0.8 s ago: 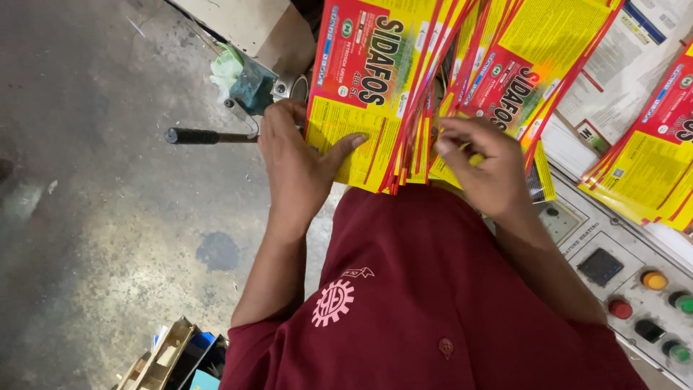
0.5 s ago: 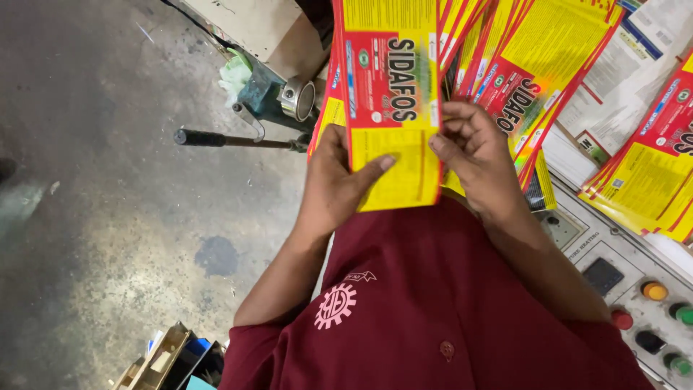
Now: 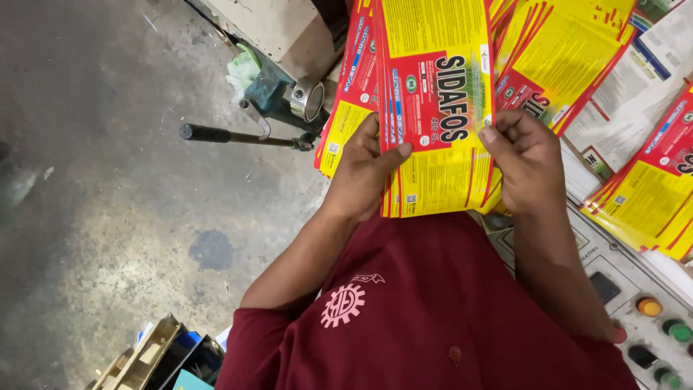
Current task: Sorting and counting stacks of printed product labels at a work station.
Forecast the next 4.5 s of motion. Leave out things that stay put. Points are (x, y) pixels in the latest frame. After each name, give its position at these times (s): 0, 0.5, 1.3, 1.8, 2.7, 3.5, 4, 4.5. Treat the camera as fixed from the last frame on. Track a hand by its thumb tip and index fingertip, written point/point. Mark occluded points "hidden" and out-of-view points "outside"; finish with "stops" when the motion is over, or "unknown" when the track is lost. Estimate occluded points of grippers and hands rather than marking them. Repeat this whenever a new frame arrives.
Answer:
bunch of yellow and red labels: (431, 100) (415, 112) (422, 113) (415, 115) (415, 126) (411, 137) (409, 137) (413, 112)
yellow and red SIDAFOS label: (439, 97) (486, 104) (549, 78) stops
yellow and red SIDAFOS label: hidden (417, 112) (439, 110) (433, 102) (434, 105) (441, 109) (442, 108) outside
left hand: (409, 145)/(411, 115) (405, 145)/(413, 116) (407, 147)/(409, 119) (396, 137)/(399, 107) (398, 140)/(396, 107) (402, 141)/(401, 111) (399, 142)/(400, 111) (396, 146)/(392, 115)
right hand: (484, 134)/(486, 120) (520, 128)/(533, 115) (490, 131)/(491, 110) (488, 113)/(493, 92) (498, 85)/(493, 71) (498, 75)/(492, 59) (503, 75)/(499, 58) outside

